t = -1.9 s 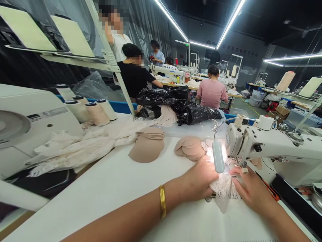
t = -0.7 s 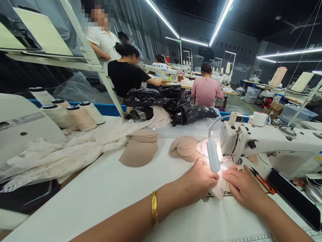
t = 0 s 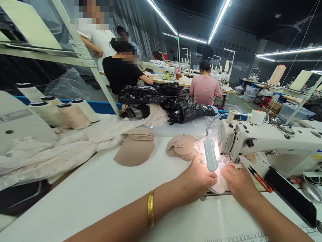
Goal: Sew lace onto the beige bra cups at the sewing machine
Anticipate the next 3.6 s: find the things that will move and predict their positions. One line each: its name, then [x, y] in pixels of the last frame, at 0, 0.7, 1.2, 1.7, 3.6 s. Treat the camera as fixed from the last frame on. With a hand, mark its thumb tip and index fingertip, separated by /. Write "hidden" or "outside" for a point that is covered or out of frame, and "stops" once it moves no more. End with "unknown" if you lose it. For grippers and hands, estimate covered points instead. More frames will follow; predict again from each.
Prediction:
beige bra cup with white lace: [219, 180] [218, 177] [218, 176] [218, 175] [205, 153]
right hand: [232, 175]/[225, 180] [232, 178]/[219, 170] [233, 176]/[222, 169] [232, 171]/[227, 166] [226, 178]/[219, 176]

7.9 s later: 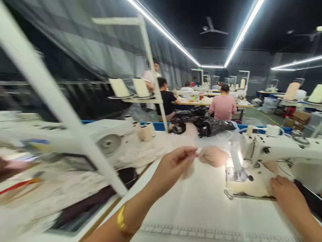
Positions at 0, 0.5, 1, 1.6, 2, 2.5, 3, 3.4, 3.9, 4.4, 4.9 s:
sheer white lace piece: [190, 165] [229, 195] [232, 204] [228, 188] [232, 193] [223, 222] [220, 204] [221, 204] [226, 213] [229, 208] [233, 188]
beige bra cup: hidden hidden hidden hidden hidden hidden hidden [212, 155] [224, 193] [230, 188] [234, 182]
sheer white lace piece: hidden [217, 178] [214, 180] [185, 176] stops
left hand: [196, 156]/[196, 152] [232, 206]/[236, 183] [233, 215]/[238, 181] [221, 187]/[225, 179] [221, 179]/[222, 184] [227, 193]/[226, 198] [212, 159]/[212, 161] [204, 149]/[207, 151] [214, 184]/[212, 185] [228, 197]/[228, 191] [227, 192]/[227, 198]
right hand: [280, 186]/[274, 190] [276, 187]/[274, 190] [246, 198]/[240, 203] [237, 193]/[233, 178] [246, 207]/[241, 192] [231, 201]/[235, 204] [232, 187]/[237, 194] [234, 184]/[235, 193] [242, 174]/[235, 187] [241, 188]/[238, 190] [245, 187]/[238, 191]

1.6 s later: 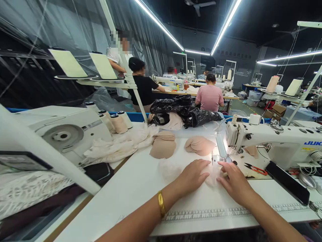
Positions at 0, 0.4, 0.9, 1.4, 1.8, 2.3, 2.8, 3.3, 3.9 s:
sheer white lace piece: [213, 175] [217, 179] [208, 204] [205, 189] [206, 189] [210, 196] [213, 191] [218, 174] [224, 173]
beige bra cup: hidden hidden hidden hidden [198, 145] [209, 179] [215, 174] [219, 169] [224, 168]
left hand: [207, 174]/[211, 167] [207, 167]/[207, 171] [212, 179]/[211, 184] [198, 150]/[198, 151] [189, 141]/[192, 142] [199, 172]/[197, 173] [213, 182]/[213, 177] [212, 178]/[212, 183] [218, 171]/[217, 177]
right hand: [221, 178]/[218, 165] [229, 189]/[225, 177] [215, 185]/[219, 187] [216, 173]/[221, 179] [218, 170]/[219, 178] [226, 161]/[219, 173] [225, 173]/[222, 175] [229, 172]/[222, 176] [235, 173]/[227, 177]

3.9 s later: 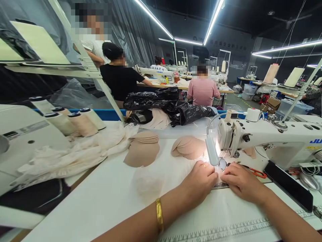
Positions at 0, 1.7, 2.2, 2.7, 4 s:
sheer white lace piece: [217, 179] [207, 184] [207, 184] [211, 167] [196, 205]
beige bra cup: [217, 173] [215, 169] [216, 167] [213, 164] [207, 204]
right hand: [230, 179]/[222, 184] [228, 175]/[222, 178] [228, 173]/[223, 177] [224, 173]/[220, 173] [219, 208]/[226, 177]

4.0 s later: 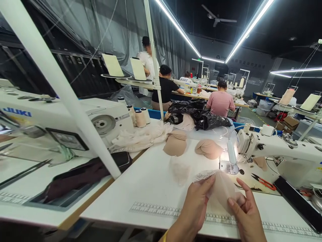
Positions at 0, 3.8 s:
sheer white lace piece: [214, 190] [231, 179]
beige bra cup: [222, 192] [231, 173]
left hand: [217, 175]/[219, 173] [224, 173]/[226, 175]
right hand: [231, 197]/[237, 179] [246, 171]/[239, 169]

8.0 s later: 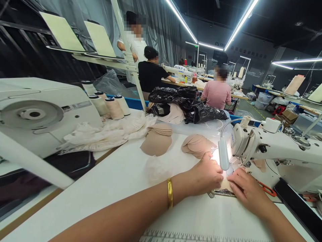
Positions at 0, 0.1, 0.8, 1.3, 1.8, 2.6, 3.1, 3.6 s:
sheer white lace piece: [223, 171] [223, 170] [218, 156] stops
beige bra cup: [221, 167] [221, 167] [219, 154] stops
sheer white lace piece: [158, 169] [158, 169] [158, 169] [158, 169] [160, 187] outside [194, 225] [185, 228]
left hand: [218, 178]/[212, 183] [218, 176]/[214, 180] [180, 182]/[178, 177] [162, 168]/[160, 167] [169, 177]/[165, 177] [206, 218]/[213, 202] [206, 202]/[189, 198] [200, 197]/[195, 184]
right hand: [233, 183]/[227, 185] [233, 181]/[227, 182] [234, 183]/[229, 179] [212, 206]/[206, 206] [199, 196]/[198, 193] [219, 190]/[220, 198] [213, 198]/[214, 201] [214, 192]/[215, 185]

